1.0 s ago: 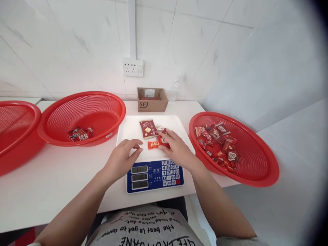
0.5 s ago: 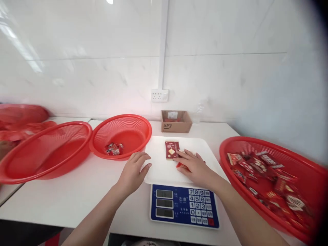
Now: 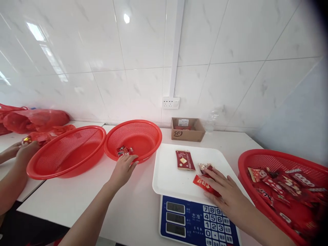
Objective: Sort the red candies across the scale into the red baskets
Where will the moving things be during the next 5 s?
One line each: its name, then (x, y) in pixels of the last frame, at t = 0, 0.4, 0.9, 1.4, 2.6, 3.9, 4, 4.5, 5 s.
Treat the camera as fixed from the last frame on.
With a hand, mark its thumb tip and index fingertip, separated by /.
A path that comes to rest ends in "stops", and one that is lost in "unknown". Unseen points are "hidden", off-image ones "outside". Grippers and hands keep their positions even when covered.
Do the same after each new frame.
red plastic basket: (133, 140) (134, 134) (132, 143) (81, 196) hidden (83, 157) stops
red plastic basket: (68, 152) (68, 152) (68, 152) (90, 137) (135, 137) stops
small orange-red candy: (202, 183) (202, 183) (202, 183) (202, 183) (202, 183) (202, 183) (195, 174) (158, 149) (144, 140)
dark red candy with white label: (209, 178) (210, 176) (211, 176) (210, 177) (210, 174) (206, 172) (202, 175) (213, 175) (207, 177)
left hand: (137, 160)/(138, 159) (129, 150)/(128, 149) (109, 149)/(109, 141) (92, 153)/(103, 146) unknown
right hand: (202, 190)/(197, 176) (206, 189)/(199, 175) (207, 190)/(200, 176) (207, 190)/(200, 176) (210, 184)/(205, 172) (213, 177)/(207, 167) (207, 180)/(200, 170) (212, 176)/(207, 167) (213, 179)/(205, 174)

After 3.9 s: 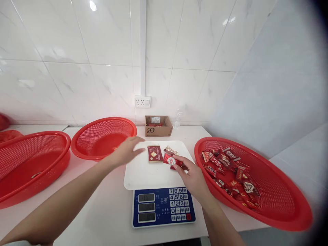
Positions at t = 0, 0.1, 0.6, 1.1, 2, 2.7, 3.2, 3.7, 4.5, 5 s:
large dark red cracker packet: (155, 154) (155, 154) (155, 154) (155, 154) (155, 154) (156, 151) (128, 130) (105, 144) stops
small orange-red candy: (173, 167) (158, 164) (132, 148) (117, 140) stops
dark red candy with white label: (172, 161) (169, 165) (177, 163) (172, 166) (117, 147) stops
cream and brown candy: (171, 151) (171, 151) (171, 151) (171, 151) (171, 151) (169, 157) (173, 158) (153, 175) (106, 149) (106, 149)
left hand: (143, 149)/(144, 143) (159, 163)/(161, 156) (127, 140)/(127, 139) (165, 174)/(170, 164) (144, 153)/(146, 146) (156, 164)/(161, 159) (126, 138)/(131, 138) (156, 174)/(158, 171) (122, 147)/(119, 137) (136, 155)/(135, 145)
right hand: (175, 164)/(171, 157) (169, 168)/(165, 160) (174, 163)/(172, 157) (176, 166)/(170, 163) (170, 161)/(166, 153) (176, 163)/(170, 164) (180, 165)/(170, 160) (162, 175)/(158, 182) (199, 163)/(194, 159) (212, 165)/(211, 162)

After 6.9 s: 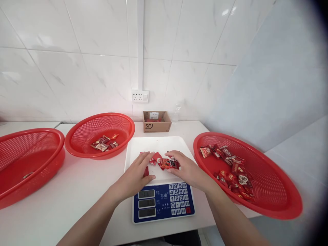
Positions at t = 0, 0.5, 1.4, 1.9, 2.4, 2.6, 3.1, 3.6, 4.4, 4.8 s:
red packet with white dots: (153, 160) (147, 157) stops
red packet with black character: (169, 164) (166, 170) (176, 169) stops
dark red candy with white label: hidden hidden (181, 159) (174, 160) (172, 160) (174, 159) (175, 160) (191, 158) (212, 162) (212, 162)
left hand: (152, 175)/(154, 153) (147, 172)/(150, 162) (163, 179)/(169, 174) (162, 178)/(167, 175) (161, 178)/(166, 178) (162, 178)/(165, 179) (157, 175)/(164, 176) (152, 175)/(155, 169) (147, 181)/(149, 173) (147, 183)/(149, 174)
right hand: (169, 169)/(164, 155) (167, 175)/(158, 163) (182, 157)/(175, 148) (175, 157)/(167, 150) (173, 157)/(164, 153) (175, 157)/(167, 152) (176, 157)/(169, 153) (193, 156)/(185, 150) (216, 173)/(214, 171) (218, 166)/(218, 165)

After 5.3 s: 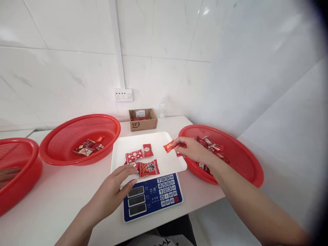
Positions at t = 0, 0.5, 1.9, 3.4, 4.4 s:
small orange-red candy: (170, 146) (145, 154) (144, 158) (136, 154) (136, 154)
small red candy with cartoon face: hidden hidden (124, 178) (152, 191) (162, 166)
left hand: (134, 180)/(139, 174) (129, 180)/(135, 175) (127, 178)/(129, 172) (149, 204)/(149, 174) (138, 171)/(143, 163)
right hand: (177, 149)/(173, 148) (147, 153)/(144, 153) (152, 157)/(146, 148) (141, 198)/(148, 195) (156, 163)/(159, 167)

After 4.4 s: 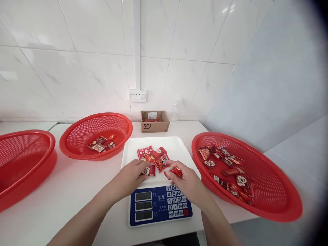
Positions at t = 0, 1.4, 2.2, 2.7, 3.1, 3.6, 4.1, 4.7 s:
red packet with white dots: (145, 152) (145, 152) (145, 152) (145, 152) (145, 152) (145, 152) (145, 152) (152, 154)
small red candy with cartoon face: (174, 174) (173, 182) (158, 200) (158, 200) (161, 198) (185, 179) (188, 181) (208, 175)
left hand: (148, 174)/(153, 167) (160, 189)/(162, 177) (168, 206)/(150, 212) (168, 205)/(151, 213) (166, 203)/(152, 217) (156, 189)/(157, 175) (159, 178)/(158, 159) (154, 169)/(154, 156)
right hand: (167, 170)/(171, 174) (172, 175)/(175, 181) (160, 197)/(173, 212) (160, 195)/(171, 213) (160, 194)/(168, 211) (188, 174)/(190, 191) (193, 176)/(194, 193) (214, 170)/(210, 185)

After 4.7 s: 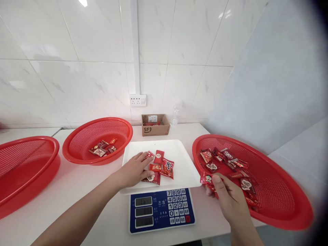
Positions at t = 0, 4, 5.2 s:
red plastic basket: (24, 172) (93, 139) (96, 141)
red packet with white dots: (150, 158) (147, 163) (134, 150)
small red candy with cartoon face: (207, 179) (208, 168) (207, 171)
left hand: (154, 172)/(154, 159) (93, 160)/(98, 155) (132, 152)/(137, 148)
right hand: (213, 173)/(210, 189) (209, 169)/(207, 177) (209, 168)/(208, 179)

